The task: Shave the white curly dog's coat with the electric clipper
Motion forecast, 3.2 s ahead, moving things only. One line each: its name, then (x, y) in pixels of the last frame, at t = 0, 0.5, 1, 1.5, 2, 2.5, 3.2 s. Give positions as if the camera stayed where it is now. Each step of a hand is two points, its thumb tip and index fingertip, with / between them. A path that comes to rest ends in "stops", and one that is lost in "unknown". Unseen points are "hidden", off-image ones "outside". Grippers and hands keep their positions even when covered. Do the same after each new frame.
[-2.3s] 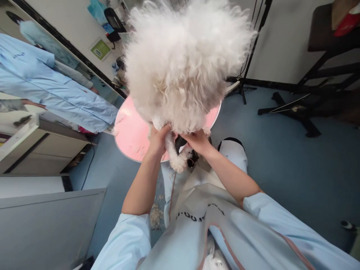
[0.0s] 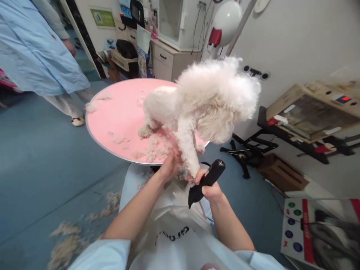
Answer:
black and white electric clipper: (206, 182) (218, 170) (150, 93) (142, 114) (148, 132) (145, 104) (143, 97)
white curly dog: (194, 109) (185, 111) (168, 111) (172, 110) (173, 108) (178, 103) (186, 102)
left hand: (176, 144)/(191, 149) (195, 156)/(195, 155) (190, 158)/(188, 158) (180, 157)/(179, 163) (182, 160)/(179, 155) (183, 162)/(185, 156) (186, 163)/(189, 155)
right hand: (200, 191)/(195, 182) (226, 157)/(215, 161) (136, 111)/(150, 99) (141, 128)/(143, 116) (147, 138)/(147, 127) (147, 117)/(148, 106) (146, 113)/(148, 103)

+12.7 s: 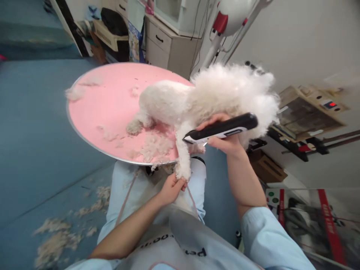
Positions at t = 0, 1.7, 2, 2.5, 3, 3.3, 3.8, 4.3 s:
black and white electric clipper: (220, 129) (202, 171) (200, 170) (200, 158) (190, 171) (185, 160) (237, 101) (235, 96)
white curly dog: (194, 105) (218, 102) (218, 102) (202, 110) (223, 65) hidden hidden hidden
clump of shaved white fur: (156, 146) (165, 144) (84, 158) (68, 204) hidden hidden hidden hidden
left hand: (189, 176)/(184, 183) (175, 154)/(173, 147) (95, 163)/(89, 157) (179, 136)/(175, 132) (190, 136)/(186, 140) (206, 45)/(187, 85) unknown
right hand: (205, 143)/(209, 127) (205, 167)/(198, 164) (202, 168)/(197, 164) (211, 140)/(205, 140) (190, 154)/(181, 156) (184, 152)/(184, 155) (218, 102)/(229, 89) (221, 101)/(232, 89)

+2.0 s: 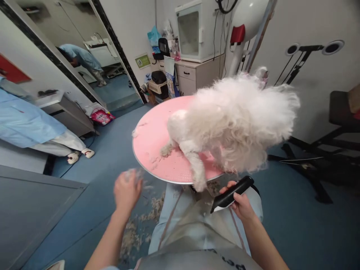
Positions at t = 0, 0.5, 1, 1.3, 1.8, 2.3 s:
black and white electric clipper: (232, 195) (228, 180) (206, 196) (207, 182) (231, 122) (241, 112)
white curly dog: (217, 126) (205, 134) (190, 107) hidden hidden hidden
clump of shaved white fur: (133, 178) (122, 210) hidden hidden hidden hidden
left hand: (140, 181)/(138, 175) (199, 156)/(197, 152) (200, 158)/(202, 161) (157, 113)/(173, 125) unknown
right hand: (232, 193)/(228, 187) (240, 158)/(233, 158) (201, 177)/(199, 178) (203, 173)/(206, 176) (207, 130)/(219, 113) (225, 120)/(236, 106)

